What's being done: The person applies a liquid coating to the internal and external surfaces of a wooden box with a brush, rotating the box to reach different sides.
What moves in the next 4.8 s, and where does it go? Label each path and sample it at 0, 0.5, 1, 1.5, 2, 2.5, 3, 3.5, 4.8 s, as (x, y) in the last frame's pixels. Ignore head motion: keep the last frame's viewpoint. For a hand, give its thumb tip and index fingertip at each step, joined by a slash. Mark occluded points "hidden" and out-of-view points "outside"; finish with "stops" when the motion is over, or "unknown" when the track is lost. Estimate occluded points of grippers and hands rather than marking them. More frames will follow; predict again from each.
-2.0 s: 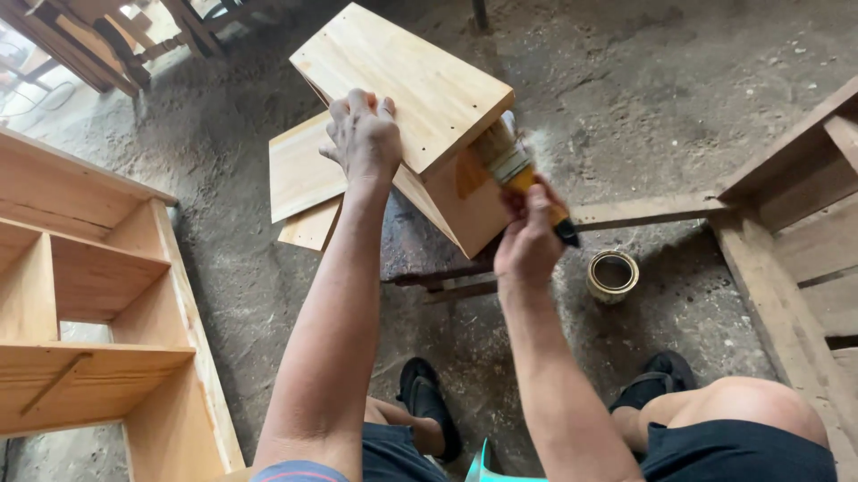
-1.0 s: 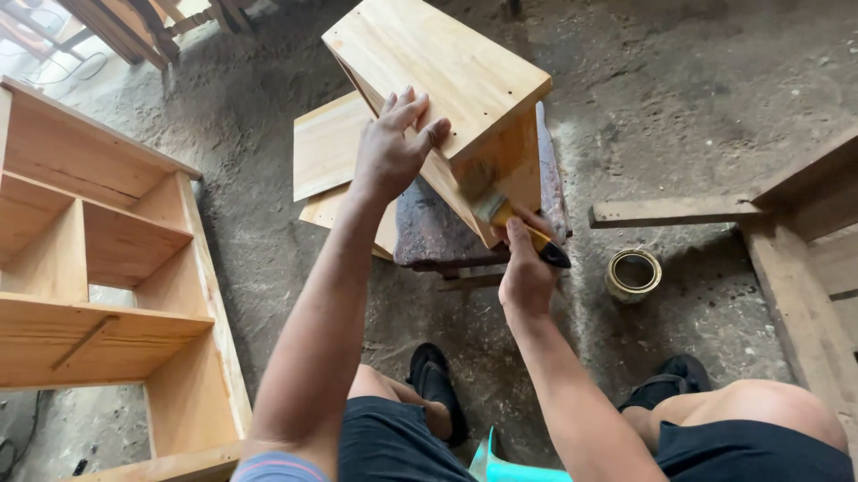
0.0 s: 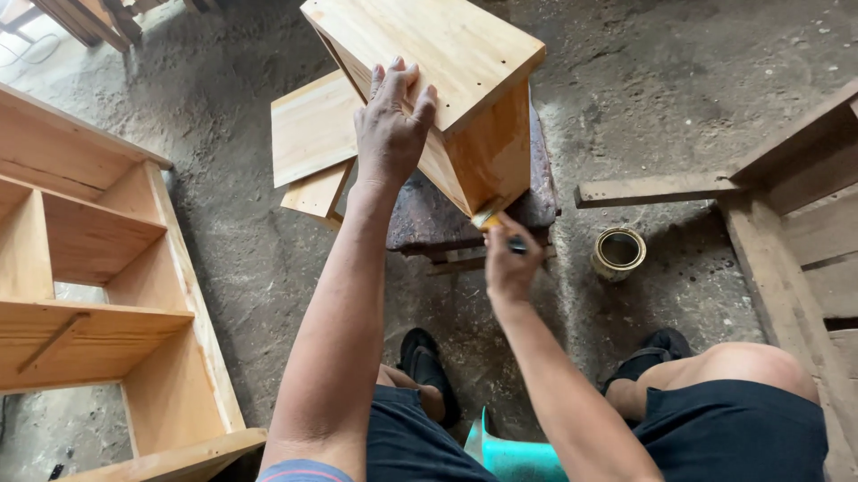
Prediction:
wooden drawer box: (440, 83) (487, 141) (487, 141) (487, 141) (487, 141) (449, 88) (449, 81) (447, 85) hidden
yellow-handled paintbrush: (496, 225) (603, 223) (650, 260) (676, 279) (633, 208) (544, 152) (547, 196) (556, 221) (504, 257)
left hand: (430, 92)/(412, 70) (410, 108)/(399, 88) (570, 328)/(551, 319) (579, 339)/(560, 319) (414, 165)/(414, 160) (477, 41)/(458, 45) (478, 33)/(461, 42) (484, 31)/(458, 36) unknown
right hand: (493, 230)/(491, 221) (612, 223)/(611, 217) (650, 259)/(657, 255) (685, 277)/(691, 277) (659, 229)/(658, 223) (546, 172)/(546, 159) (544, 197)/(542, 186) (551, 224)/(550, 216) (505, 252)/(501, 246)

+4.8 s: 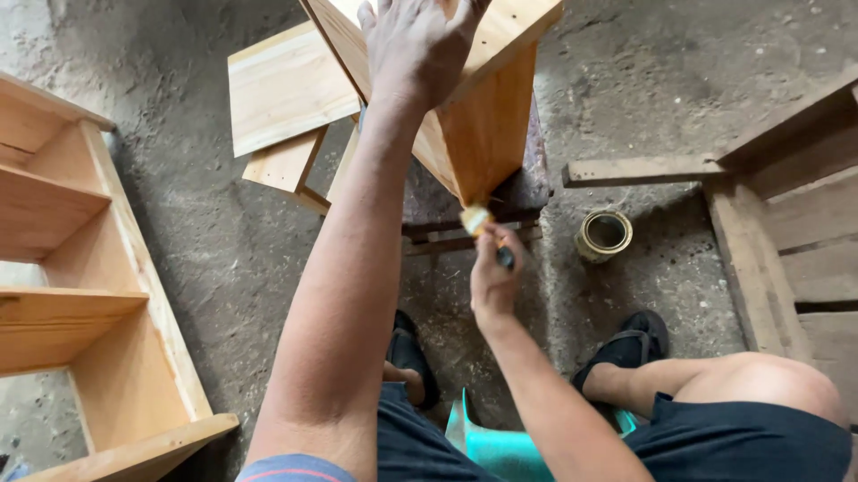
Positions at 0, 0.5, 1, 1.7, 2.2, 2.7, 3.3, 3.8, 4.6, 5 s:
wooden drawer box: hidden hidden (449, 81) (425, 47) (420, 37) (419, 37) (419, 33) (419, 46) (431, 44) (429, 43)
yellow-handled paintbrush: (487, 233) (483, 234) (555, 195) (635, 89) (494, 109) (601, 90) (523, 133) (557, 104) (523, 135) (470, 166)
right hand: (487, 228)/(483, 221) (490, 231)/(485, 225) (555, 197)/(553, 187) (631, 105)/(629, 89) (518, 123)/(519, 103) (605, 104)/(603, 93) (540, 148)/(534, 141) (542, 138)/(547, 125) (542, 141)/(541, 139) (505, 168)/(508, 164)

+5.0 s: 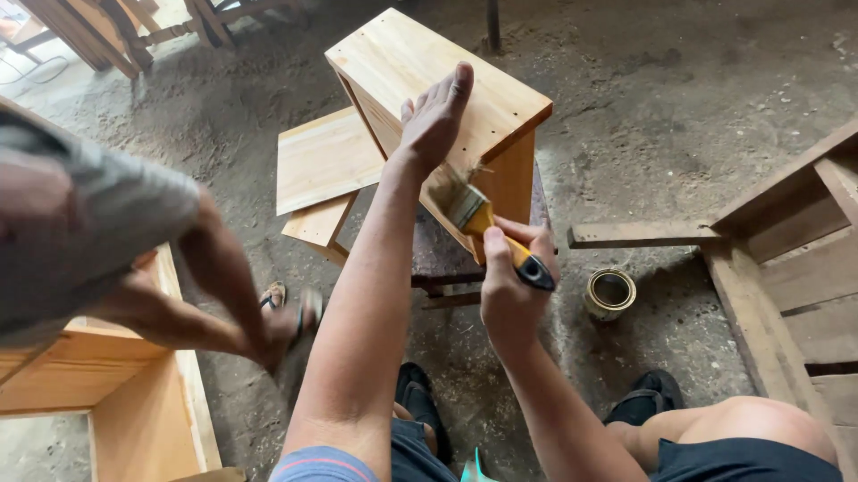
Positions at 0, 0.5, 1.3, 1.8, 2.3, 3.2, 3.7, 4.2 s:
wooden drawer box: (449, 127) (452, 124) (442, 122) (448, 147) (402, 181) (448, 128) stops
yellow-handled paintbrush: (485, 225) (482, 230) (545, 188) (698, 281) (653, 270) (647, 329) (740, 325) outside
left hand: (462, 71)/(458, 68) (462, 69)/(455, 65) (476, 75)/(455, 58) (408, 108)/(404, 117) (411, 144)/(415, 149) (529, 373)/(515, 360) (515, 359)/(507, 352) (306, 328)/(307, 308)
right hand: (515, 227)/(517, 225) (516, 224)/(519, 218) (574, 200)/(572, 190) (708, 278)/(709, 273) (660, 268)/(663, 264) (642, 325)/(646, 321) (766, 314)/(754, 313) outside

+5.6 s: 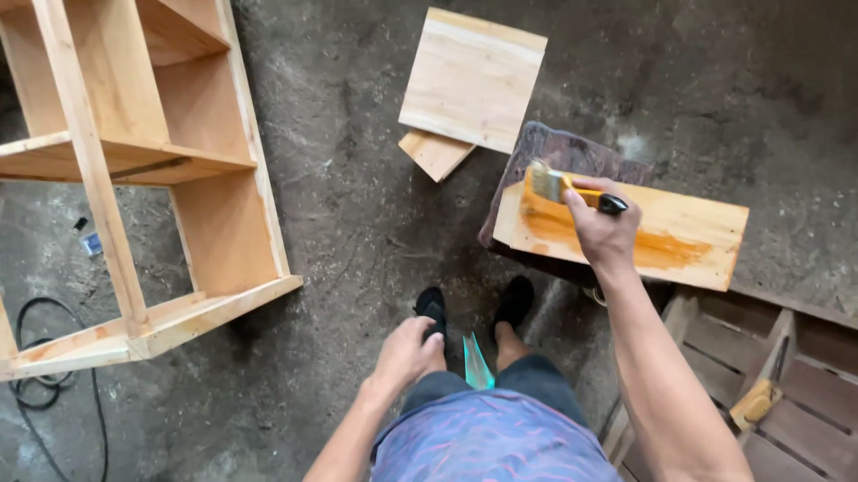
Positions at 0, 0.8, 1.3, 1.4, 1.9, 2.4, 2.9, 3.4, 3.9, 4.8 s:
yellow-handled paintbrush: (572, 191) (557, 256) (565, 246) (592, 247) (565, 275) (566, 270) (591, 255) (593, 228) (646, 215) (567, 225)
left hand: (438, 338)/(431, 324) (484, 228)/(493, 234) (486, 216)/(504, 225) (485, 214)/(503, 223) (491, 217)/(501, 224) (507, 221)/(505, 218) (530, 233)/(531, 245) (540, 256)/(540, 239) (538, 281)/(518, 239) (542, 295)/(522, 247)
right hand: (576, 197)/(581, 189) (559, 260)/(564, 248) (573, 245)/(580, 236) (584, 250)/(590, 241) (582, 283)/(587, 276) (581, 290)/(583, 286) (599, 270)/(601, 262) (596, 237)/(596, 231) (658, 214)/(661, 214) (578, 233)/(581, 227)

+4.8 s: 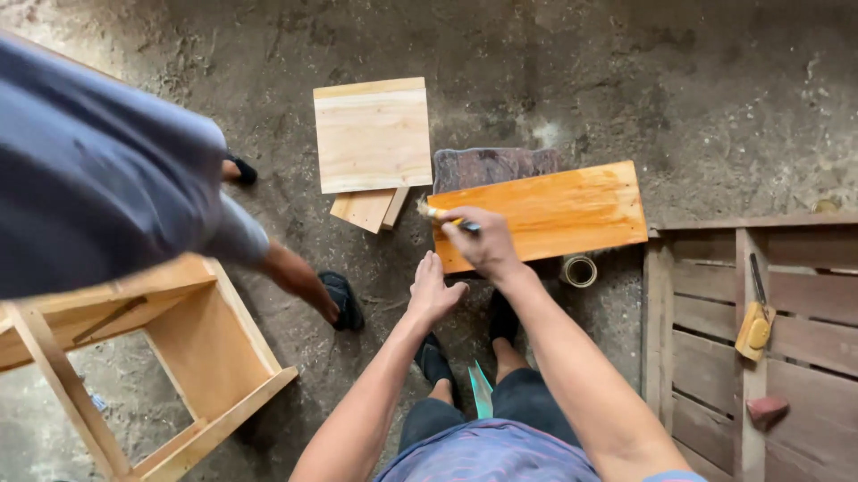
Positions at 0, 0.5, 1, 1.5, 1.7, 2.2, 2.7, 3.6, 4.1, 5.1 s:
yellow-handled paintbrush: (449, 217) (581, 178) (574, 164) (570, 196) (592, 194) (590, 166) (604, 216) (463, 272) (524, 277) (584, 282)
left hand: (466, 284)/(434, 247) (449, 280)/(421, 241) (445, 280)/(417, 240) (446, 278)/(415, 236) (445, 281)/(415, 239) (447, 282)/(419, 238) (449, 283)/(421, 239) (432, 302)/(417, 282) (425, 283)/(413, 266) (461, 312)/(453, 307)
right hand: (461, 220)/(462, 213) (588, 180)/(588, 173) (577, 172)/(575, 164) (574, 204)/(572, 196) (579, 205)/(577, 199) (583, 176)/(582, 167) (602, 225)/(602, 216) (470, 288)/(466, 274) unknown

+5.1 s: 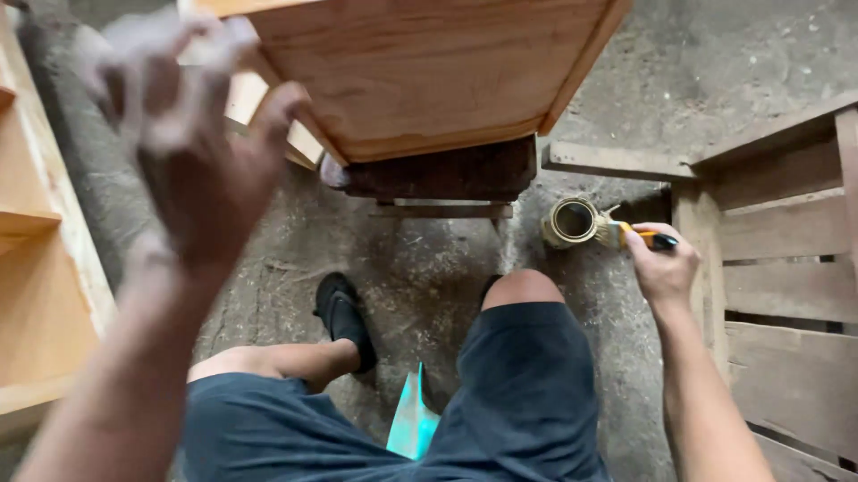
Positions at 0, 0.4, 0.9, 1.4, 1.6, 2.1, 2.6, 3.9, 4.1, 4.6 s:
wooden drawer box: (429, 74) (429, 42) (403, 2) outside outside outside outside outside outside outside
yellow-handled paintbrush: (635, 237) (581, 197) (616, 217) outside (276, 58) (253, 51) outside outside outside outside
left hand: (290, 115)/(242, 60) (244, 17)/outside outside outside outside outside outside outside outside outside
right hand: (631, 231)/(638, 227) (575, 201)/(582, 196) (632, 217)/(632, 217) (359, 30)/(349, 7) (300, 77)/(266, 74) (267, 51)/(239, 36) (247, 9)/outside outside outside outside

